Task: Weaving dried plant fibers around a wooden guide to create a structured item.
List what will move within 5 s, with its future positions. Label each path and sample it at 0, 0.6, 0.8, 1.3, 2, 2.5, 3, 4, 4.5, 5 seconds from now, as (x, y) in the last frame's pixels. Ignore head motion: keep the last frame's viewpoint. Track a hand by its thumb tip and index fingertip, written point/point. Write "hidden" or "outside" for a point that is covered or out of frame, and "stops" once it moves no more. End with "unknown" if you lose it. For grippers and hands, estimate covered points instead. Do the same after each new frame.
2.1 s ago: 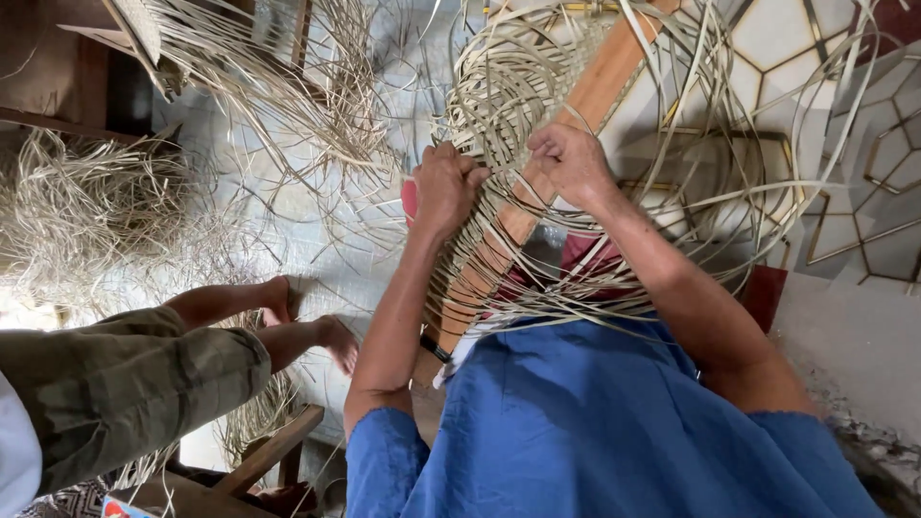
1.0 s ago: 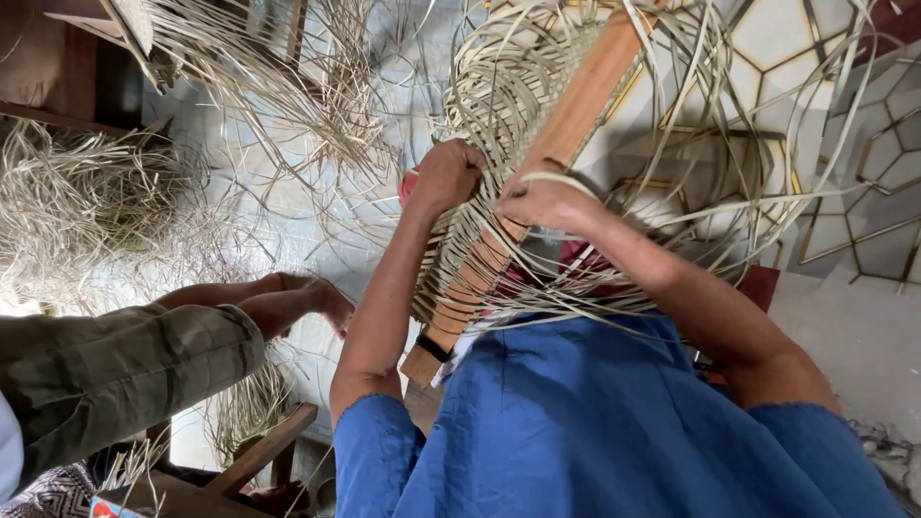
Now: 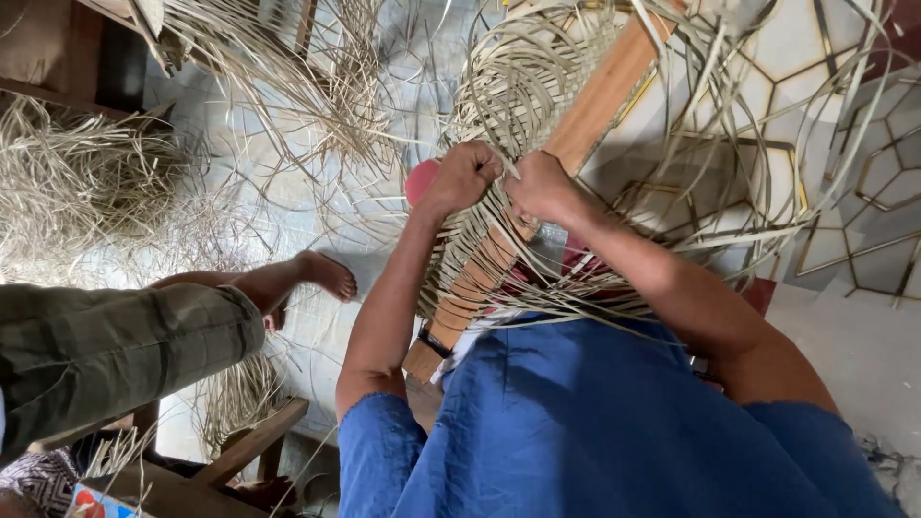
right hand: (507, 184)/(516, 202) (516, 126)/(517, 125) (515, 146)/(508, 140) (514, 150)/(527, 145) (525, 179)/(531, 186) (522, 128)/(524, 135) (506, 173)/(540, 181) (535, 186)/(545, 190) (519, 129)/(528, 120) (520, 148)/(529, 147)

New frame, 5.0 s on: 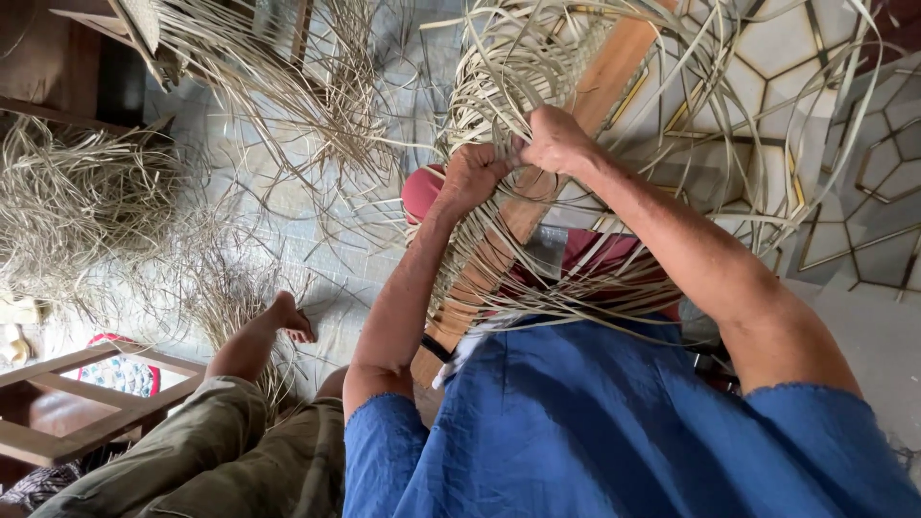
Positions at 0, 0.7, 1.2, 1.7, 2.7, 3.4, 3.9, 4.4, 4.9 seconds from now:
wooden guide with woven dried fibers: (527, 191) (530, 192) (529, 193) (529, 198) (529, 198) (532, 202) (540, 208) (548, 206) (526, 215)
left hand: (512, 169)/(493, 181) (516, 169)/(503, 177) (516, 166)/(495, 161) (512, 167)/(505, 168) (516, 179)/(486, 195) (522, 174)/(495, 199) (548, 184)/(508, 210) (542, 213)/(535, 229) (444, 238)/(437, 231)
right hand: (518, 152)/(526, 151) (606, 129)/(611, 119) (751, 126)/(849, 56) (554, 238)/(564, 227) (625, 253)/(632, 262) (574, 129)/(626, 116) (595, 134)/(614, 120) (618, 167)/(632, 130) (610, 169)/(620, 141)

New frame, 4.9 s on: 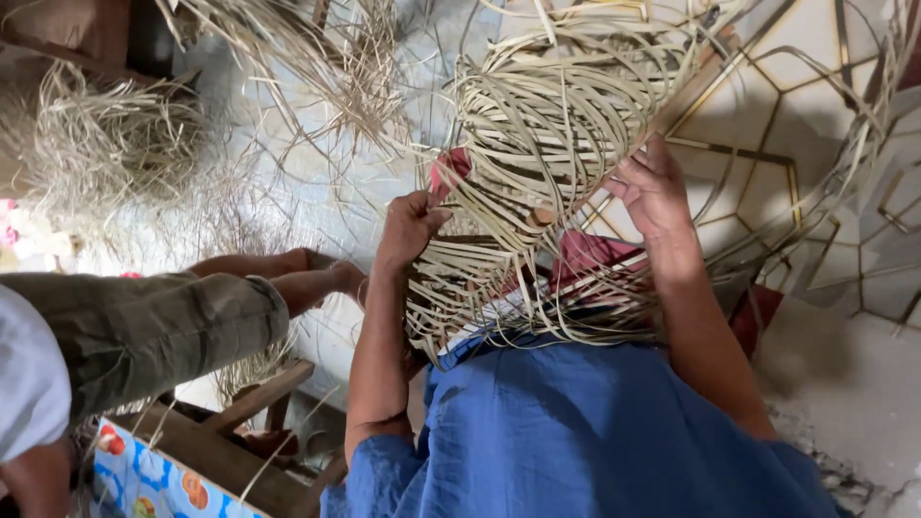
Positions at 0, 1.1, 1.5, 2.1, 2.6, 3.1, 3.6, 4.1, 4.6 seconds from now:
wooden guide with woven dried fibers: (532, 201) (553, 185) (557, 187) (552, 181) stops
left hand: (448, 219)/(442, 211) (538, 165)/(523, 175) (536, 177)/(501, 178) (540, 168)/(533, 156) (534, 173)/(523, 160) (523, 148)/(504, 162) (541, 151)/(539, 155) (358, 115)/(282, 124) (481, 138)/(477, 148)
right hand: (622, 161)/(635, 133) (596, 119)/(642, 111) (587, 124)/(661, 110) (558, 164)/(547, 152) (543, 163)/(529, 153) (542, 173)/(544, 163) (552, 169)/(546, 157) (551, 166)/(544, 150) (562, 152)/(555, 140)

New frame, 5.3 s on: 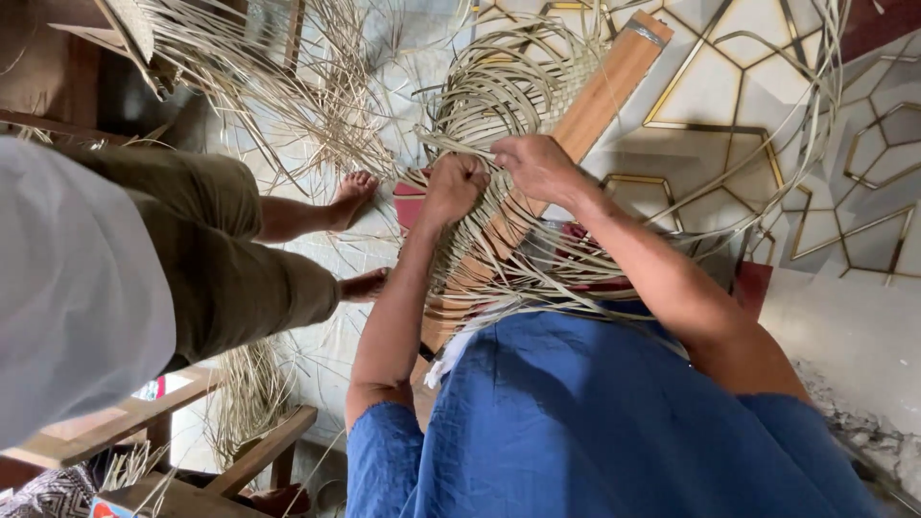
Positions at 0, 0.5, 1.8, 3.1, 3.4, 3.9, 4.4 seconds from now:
right hand: (506, 158)/(493, 154) (557, 19)/(539, 28) (506, 196)/(515, 199) (509, 125)/(500, 122) (504, 157)/(504, 152) (493, 195)/(518, 194) (519, 187)/(531, 185)

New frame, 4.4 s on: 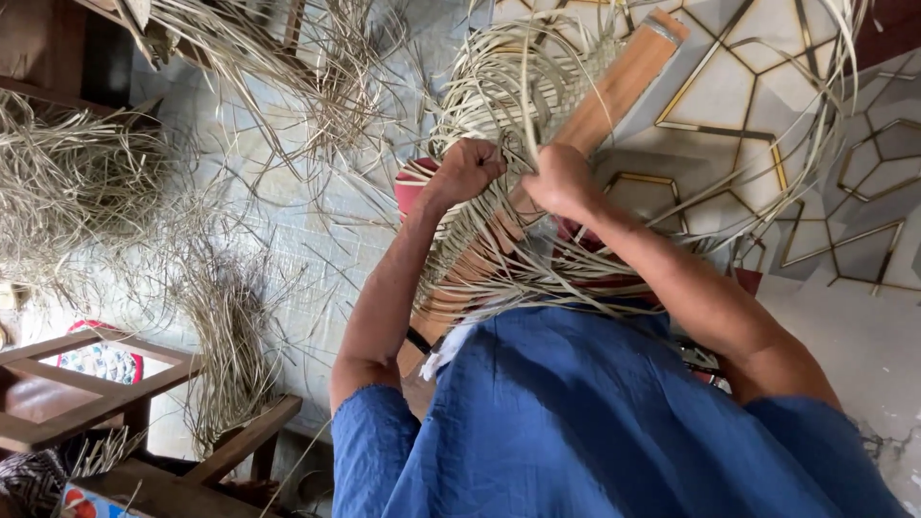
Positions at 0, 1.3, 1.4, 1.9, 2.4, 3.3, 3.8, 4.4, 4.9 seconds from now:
left hand: (504, 173)/(484, 180) (507, 176)/(491, 183) (507, 175)/(490, 182) (509, 168)/(489, 180) (515, 166)/(488, 178) (513, 177)/(500, 178) (516, 173)/(498, 181) (522, 175)/(507, 180) (526, 177)/(511, 159)
right hand: (523, 183)/(534, 181) (523, 108)/(535, 103) (520, 139)/(532, 137) (523, 161)/(535, 153) (531, 197)/(547, 189) (538, 123)/(531, 116) (533, 139)/(541, 142) (682, 107)/(688, 104) (577, 192)/(580, 180)

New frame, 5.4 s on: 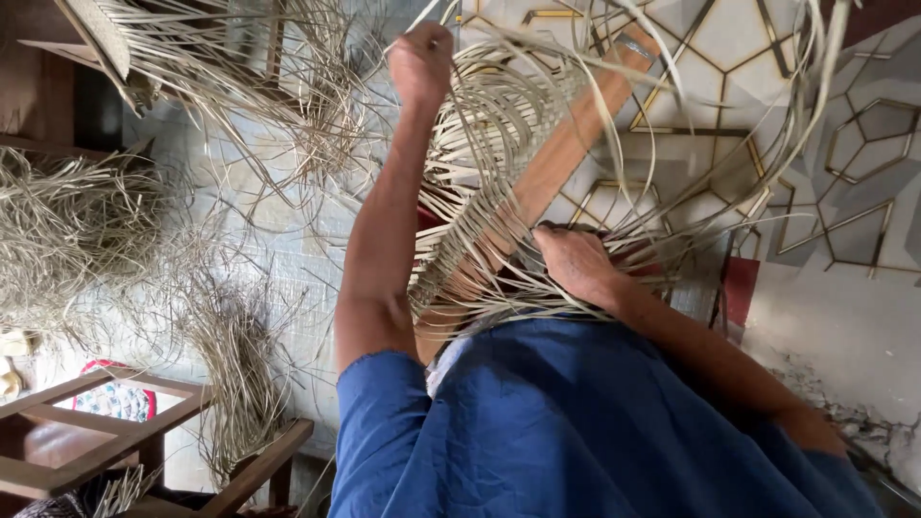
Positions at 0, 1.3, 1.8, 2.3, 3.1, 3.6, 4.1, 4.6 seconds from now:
left hand: (446, 48)/(453, 46) (475, 168)/(468, 163) (509, 208)/(509, 193) (71, 411)/(2, 429) (482, 185)/(478, 194) (476, 186)/(478, 189) (474, 181)/(476, 183) (481, 185)/(482, 187)
right hand: (544, 248)/(550, 247) (510, 165)/(511, 160) (516, 177)/(512, 176) (518, 186)/(515, 185) (489, 139)/(492, 140) (488, 165)/(488, 161) (489, 196)/(500, 200) (489, 187)/(506, 177)

